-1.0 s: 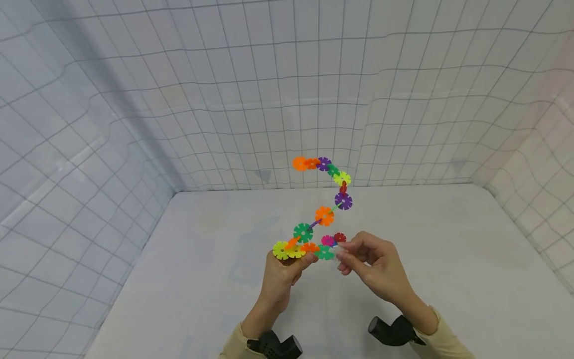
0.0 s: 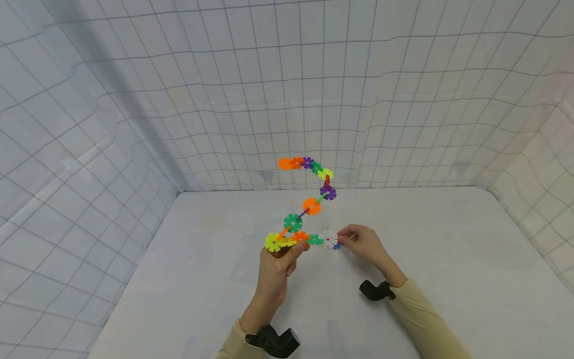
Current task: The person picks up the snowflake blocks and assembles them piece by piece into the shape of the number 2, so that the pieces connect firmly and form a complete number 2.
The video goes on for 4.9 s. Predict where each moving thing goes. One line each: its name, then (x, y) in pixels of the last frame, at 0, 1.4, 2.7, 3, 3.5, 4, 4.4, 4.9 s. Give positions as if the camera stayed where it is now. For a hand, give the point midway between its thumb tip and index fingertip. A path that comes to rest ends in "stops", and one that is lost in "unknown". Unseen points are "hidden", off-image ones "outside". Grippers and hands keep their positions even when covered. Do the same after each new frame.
multicolored snowflake block assembly: (311, 206) (312, 206) (317, 209) (320, 211) (323, 214) (319, 209) stops
left hand: (294, 241) (293, 243) (295, 243) (298, 246) (302, 247) (300, 243) (302, 244) (305, 246)
right hand: (329, 238) (338, 252) (342, 254) (342, 254) (340, 255) (339, 249) stops

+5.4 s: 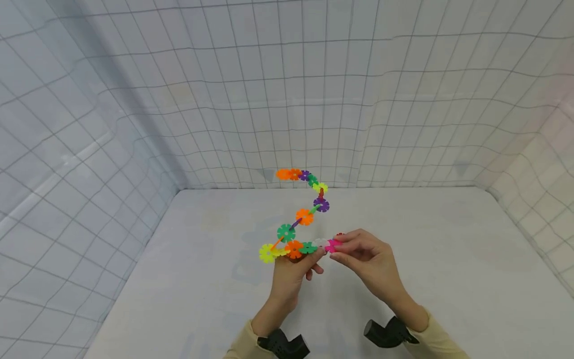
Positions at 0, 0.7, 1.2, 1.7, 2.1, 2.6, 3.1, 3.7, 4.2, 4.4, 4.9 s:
white snowflake block: (320, 244) (310, 239) (310, 238) (311, 238) (312, 240) (314, 243) (314, 245) (313, 243) (309, 241) stops
red snowflake block: (339, 236) (341, 237) (351, 241) (342, 242) (343, 244) (342, 247) (341, 250) (340, 247) (337, 245) stops
blue snowflake block: (335, 243) (335, 243) (335, 243) (335, 243) (335, 243) (335, 243) (335, 243) (335, 243) (341, 245) (343, 246) (346, 247)
left hand: (312, 249) (302, 243) (300, 245) (302, 245) (302, 247) (305, 250) (303, 253) (301, 250) stops
right hand: (325, 255) (330, 237) (341, 243) (333, 241) (338, 244) (336, 250) (332, 251) (333, 244) (334, 241) (327, 245) (336, 247)

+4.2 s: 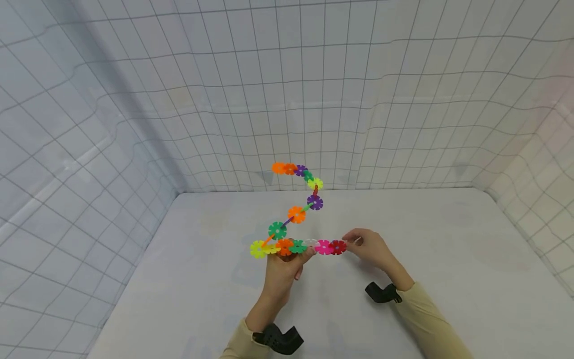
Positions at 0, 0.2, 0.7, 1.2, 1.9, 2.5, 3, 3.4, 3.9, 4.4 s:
multicolored snowflake block assembly: (297, 214) (297, 214) (296, 214) (293, 213) (293, 213) (295, 214) (296, 214) (298, 215) (301, 219) (309, 239)
white snowflake block: (310, 243) (310, 243) (310, 242) (305, 240) (304, 239) (307, 241) (308, 243) (309, 241) (311, 242) (317, 259)
pink snowflake block: (324, 247) (323, 247) (323, 246) (319, 242) (317, 242) (320, 245) (321, 246) (321, 244) (322, 244) (327, 261)
red snowflake block: (338, 247) (338, 247) (337, 246) (333, 242) (333, 242) (334, 245) (336, 246) (335, 245) (337, 245) (340, 262)
blue snowflake block: (341, 247) (343, 248) (347, 249) (356, 236) (351, 242) (349, 247) (350, 249) (350, 247) (352, 247) (353, 263)
left hand: (300, 250) (299, 249) (300, 251) (297, 245) (298, 246) (299, 246) (300, 249) (302, 247) (305, 249) (311, 263)
right hand: (334, 243) (328, 247) (336, 249) (348, 238) (347, 247) (345, 252) (344, 253) (344, 251) (342, 249) (345, 268)

